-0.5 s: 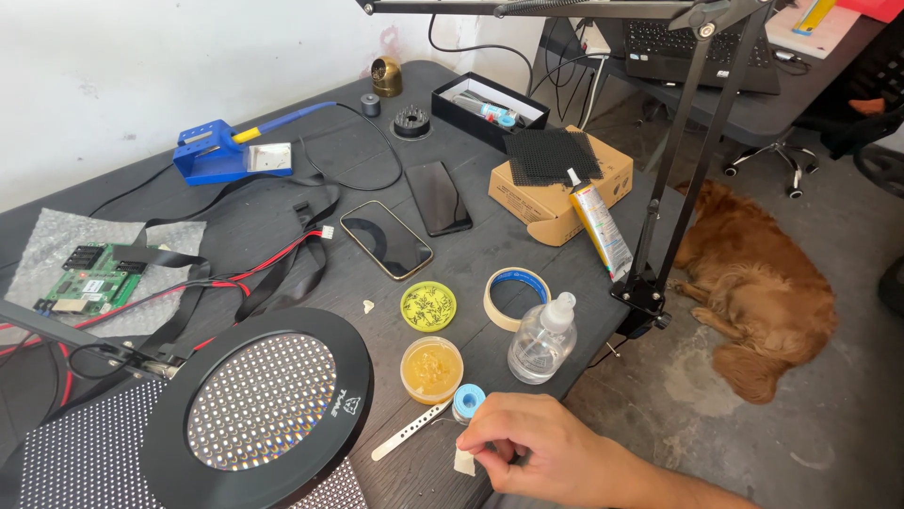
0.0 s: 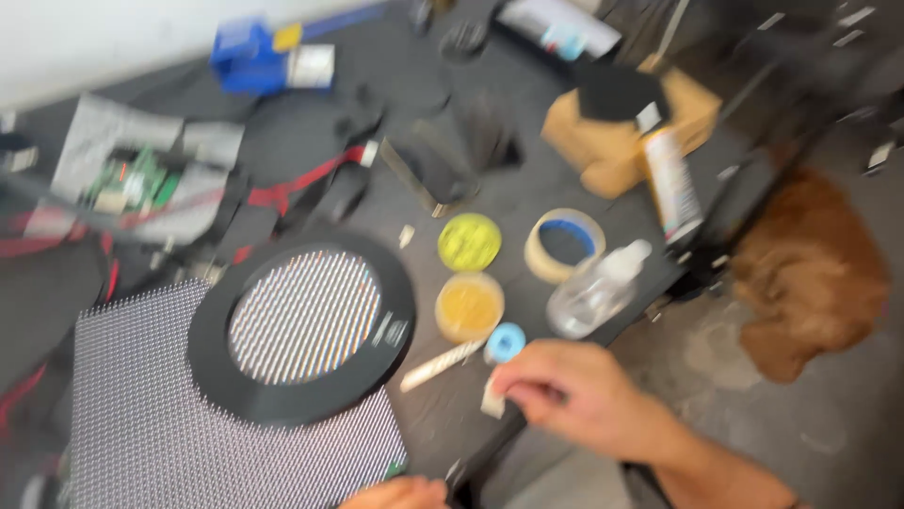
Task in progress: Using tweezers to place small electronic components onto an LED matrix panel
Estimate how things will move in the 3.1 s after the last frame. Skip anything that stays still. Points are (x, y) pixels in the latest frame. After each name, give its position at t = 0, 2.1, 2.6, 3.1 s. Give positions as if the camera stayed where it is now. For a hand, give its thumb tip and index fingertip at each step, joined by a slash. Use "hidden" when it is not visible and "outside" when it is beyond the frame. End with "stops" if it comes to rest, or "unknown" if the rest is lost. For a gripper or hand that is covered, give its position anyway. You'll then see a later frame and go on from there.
left hand: (424, 505)/(429, 481) outside unknown
right hand: (510, 390)/(500, 392) (721, 379)/(728, 340) (777, 334)/(797, 309) (761, 460)/(775, 396)

